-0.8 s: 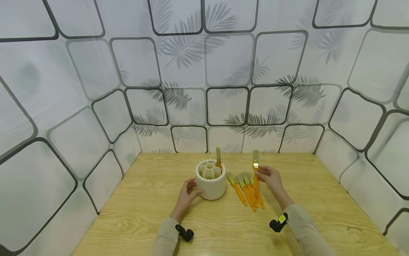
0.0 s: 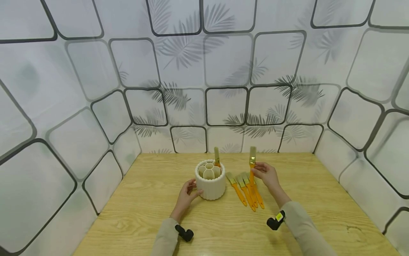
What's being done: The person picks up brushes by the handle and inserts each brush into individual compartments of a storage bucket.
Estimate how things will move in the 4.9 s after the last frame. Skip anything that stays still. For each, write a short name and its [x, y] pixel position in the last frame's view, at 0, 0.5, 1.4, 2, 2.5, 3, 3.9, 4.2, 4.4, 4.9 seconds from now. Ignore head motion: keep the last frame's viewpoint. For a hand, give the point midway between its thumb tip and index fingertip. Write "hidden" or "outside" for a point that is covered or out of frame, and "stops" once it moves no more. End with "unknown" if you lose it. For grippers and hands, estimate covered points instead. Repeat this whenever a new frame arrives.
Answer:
orange-handled paintbrush: [252, 170] [248, 167] [244, 162] [240, 159] [238, 155] [235, 153] [229, 152] [227, 152] [226, 153] [223, 155]
right hand: [253, 166] [249, 164] [245, 161] [241, 158] [239, 155] [236, 152] [230, 151] [228, 152] [227, 152] [224, 154]

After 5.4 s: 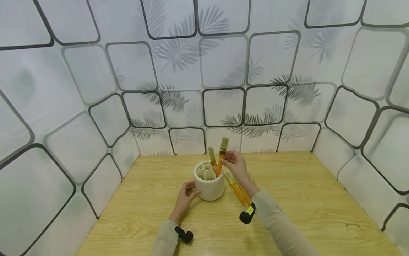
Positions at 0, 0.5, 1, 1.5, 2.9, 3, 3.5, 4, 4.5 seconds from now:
orange-handled paintbrush: [221, 159] [220, 162] [219, 163] [219, 168] stops
right hand: [222, 157] [221, 160] [220, 162] [221, 161] [230, 165] [231, 166] [233, 167] [236, 169] [237, 171]

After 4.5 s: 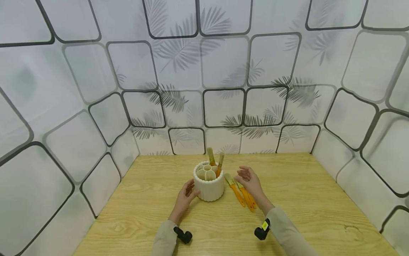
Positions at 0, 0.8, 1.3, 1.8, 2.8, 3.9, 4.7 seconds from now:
right hand: [237, 172] [241, 174] [246, 176] [248, 179] [252, 184] [253, 188] [253, 189]

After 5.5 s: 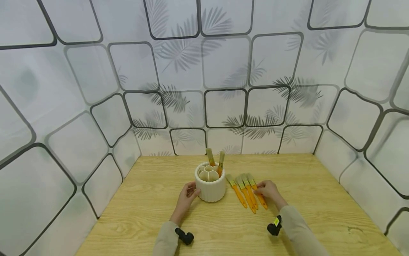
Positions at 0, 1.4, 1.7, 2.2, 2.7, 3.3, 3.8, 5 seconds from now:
orange-handled paintbrush: [258, 192] [258, 189] [257, 188] [256, 186] [256, 184] [256, 183] [256, 182] [254, 178]
right hand: [256, 189] [255, 186] [255, 184] [254, 182] [255, 180] [254, 179] [253, 178] [252, 174]

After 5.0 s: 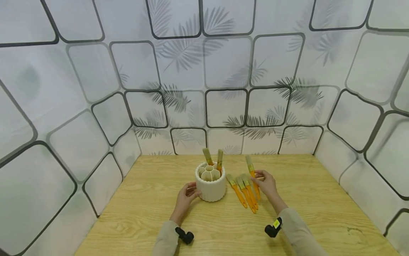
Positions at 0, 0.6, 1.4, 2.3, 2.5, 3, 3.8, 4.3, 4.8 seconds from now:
orange-handled paintbrush: [254, 178] [252, 176] [250, 173] [248, 172] [248, 171] [246, 168] [243, 165] [240, 163] [238, 163]
right hand: [252, 174] [251, 173] [248, 171] [247, 169] [247, 168] [246, 165] [242, 163] [239, 161] [237, 162]

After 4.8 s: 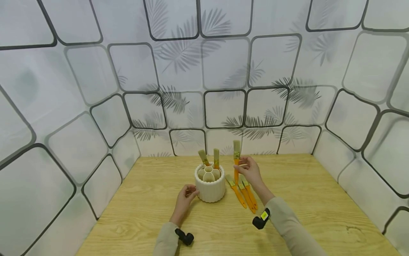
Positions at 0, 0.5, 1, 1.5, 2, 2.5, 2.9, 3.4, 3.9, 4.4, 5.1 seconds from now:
orange-handled paintbrush: [236, 163] [235, 161] [233, 159] [231, 157] [231, 156] [228, 154] [226, 154] [223, 157] [221, 159] [219, 161] [218, 164]
right hand: [236, 162] [235, 161] [233, 158] [231, 157] [230, 155] [228, 154] [226, 155] [223, 157] [221, 160] [219, 162] [218, 164]

